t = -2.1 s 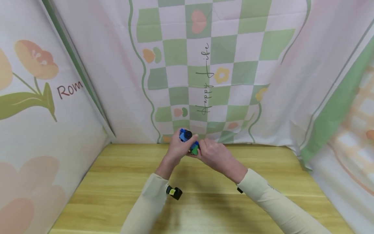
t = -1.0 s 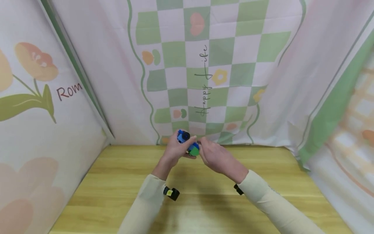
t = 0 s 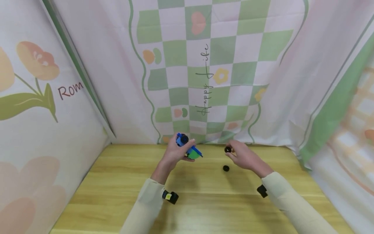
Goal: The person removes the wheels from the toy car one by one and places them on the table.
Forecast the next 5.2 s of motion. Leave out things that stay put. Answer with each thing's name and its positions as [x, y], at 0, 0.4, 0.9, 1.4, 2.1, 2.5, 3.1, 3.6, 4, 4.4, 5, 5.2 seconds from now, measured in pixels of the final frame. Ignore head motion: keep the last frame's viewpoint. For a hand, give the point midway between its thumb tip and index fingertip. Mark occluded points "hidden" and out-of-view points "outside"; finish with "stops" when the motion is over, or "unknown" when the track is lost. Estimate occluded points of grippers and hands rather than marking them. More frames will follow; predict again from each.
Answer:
black toy wheel: [228, 150] [237, 159] [233, 167] stops
black toy wheel: [184, 139] [185, 139] [186, 140] [186, 140] [188, 140] [190, 136] [197, 137] [200, 141] [203, 142] stops
left hand: [200, 139] [200, 138] [200, 139] [201, 139] [199, 139] [200, 135] [200, 135] [202, 133] [204, 132] [206, 132] [208, 134] [208, 135]
right hand: [233, 150] [242, 161] [239, 167] [238, 169] [238, 167] [237, 158] [213, 140] [206, 141] [209, 143] stops

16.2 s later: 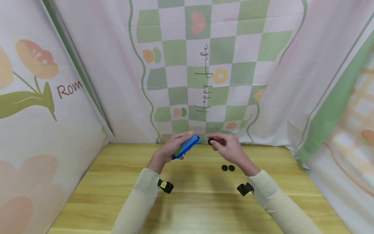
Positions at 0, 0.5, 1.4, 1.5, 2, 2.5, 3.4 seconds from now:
blue and green toy car: [186, 147] [186, 147] [186, 147] [186, 147] [186, 148] [187, 148] [193, 150]
black toy wheel: [211, 141] [226, 141] [241, 167] [240, 167] [240, 168] [240, 168] hidden
right hand: [216, 139] [233, 139] [249, 165] [248, 165] [247, 167] [248, 164] [211, 144]

